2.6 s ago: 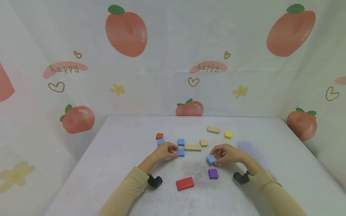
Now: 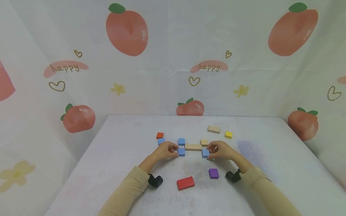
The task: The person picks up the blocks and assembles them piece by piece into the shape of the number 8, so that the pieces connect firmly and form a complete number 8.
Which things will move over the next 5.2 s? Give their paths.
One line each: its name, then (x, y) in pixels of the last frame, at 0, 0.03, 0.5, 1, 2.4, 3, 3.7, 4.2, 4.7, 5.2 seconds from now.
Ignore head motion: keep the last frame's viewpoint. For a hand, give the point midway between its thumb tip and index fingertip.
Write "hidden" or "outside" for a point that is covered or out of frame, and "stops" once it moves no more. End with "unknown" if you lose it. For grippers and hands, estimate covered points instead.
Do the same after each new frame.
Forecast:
right hand: (206, 155) (206, 155) (206, 155) (206, 156) (210, 156) (215, 166) (216, 175) (216, 176) (215, 174) (215, 172)

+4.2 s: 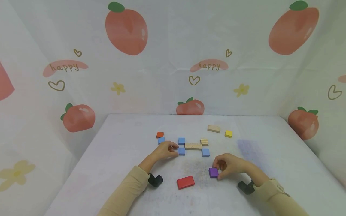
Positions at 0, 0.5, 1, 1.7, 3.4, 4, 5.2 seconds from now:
purple square block: (214, 172) (213, 170) (211, 168) (210, 164) (206, 160) stops
right hand: (216, 175) (215, 173) (215, 171) (212, 167) (208, 163) stops

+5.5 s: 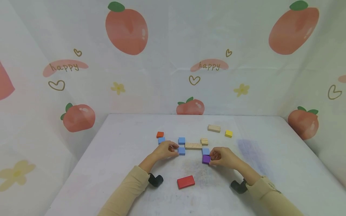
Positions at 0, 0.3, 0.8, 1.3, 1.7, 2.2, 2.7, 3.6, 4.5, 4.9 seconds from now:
light blue square block: (162, 140) (162, 140) (162, 140) (162, 140) (162, 141) (162, 141) (162, 141) (164, 143) (170, 149) (175, 152)
left hand: (177, 152) (177, 152) (166, 144) (158, 141) (157, 142) (157, 142) (157, 143) (159, 145) (166, 151) (170, 155)

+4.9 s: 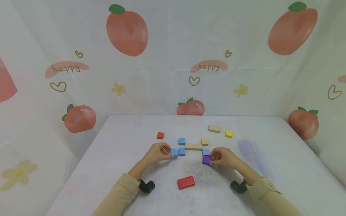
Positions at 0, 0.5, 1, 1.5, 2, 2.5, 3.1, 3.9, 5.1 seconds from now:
light blue square block: (175, 152) (178, 156) (181, 158) stops
left hand: (170, 155) (174, 159) (177, 160) (178, 161) (178, 161) (179, 161) (179, 161) (179, 161) (178, 166)

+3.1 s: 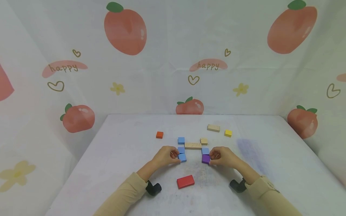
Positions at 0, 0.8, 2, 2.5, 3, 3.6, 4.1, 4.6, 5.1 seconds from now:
red rectangular block: (185, 181) (185, 181) (185, 181) (185, 181) (186, 181) (186, 180) (187, 174) (190, 168) (193, 163)
left hand: (178, 160) (178, 160) (178, 165) (178, 181) (179, 186) (179, 183) (181, 176) (184, 169) (187, 166)

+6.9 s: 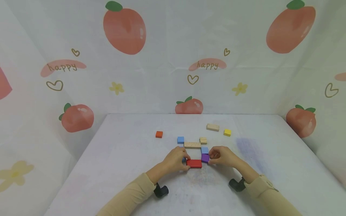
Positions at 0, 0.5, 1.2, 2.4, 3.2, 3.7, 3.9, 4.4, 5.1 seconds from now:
left hand: (189, 165) (189, 165) (189, 164) (178, 160) unknown
right hand: (208, 161) (208, 161) (208, 161) (202, 163) (198, 166) (197, 165) (197, 165) (197, 165) (204, 160)

